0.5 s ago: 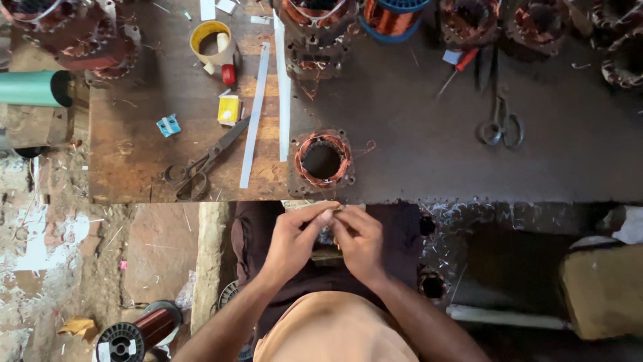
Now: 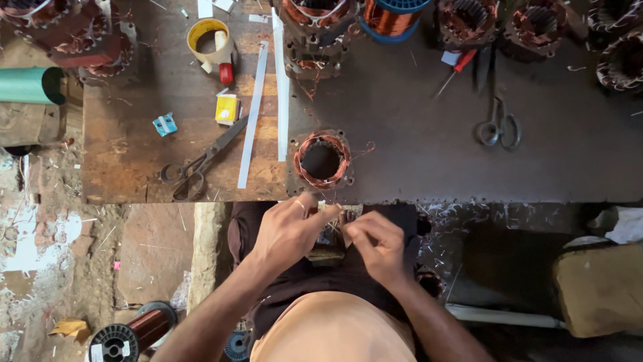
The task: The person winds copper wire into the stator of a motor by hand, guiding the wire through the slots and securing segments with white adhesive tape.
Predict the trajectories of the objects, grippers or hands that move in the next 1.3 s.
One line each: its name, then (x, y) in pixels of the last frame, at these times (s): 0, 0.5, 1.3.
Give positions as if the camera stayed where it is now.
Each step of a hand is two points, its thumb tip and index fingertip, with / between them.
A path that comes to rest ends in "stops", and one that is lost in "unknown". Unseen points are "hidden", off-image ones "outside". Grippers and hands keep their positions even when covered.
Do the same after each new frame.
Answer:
thin copper wire end: (336, 207) (321, 183) hidden
left hand: (319, 220)/(338, 206) (314, 203)/(314, 192) (307, 197)/(314, 180)
right hand: (352, 226)/(350, 224) (344, 192)/(325, 172) (353, 187)/(335, 173)

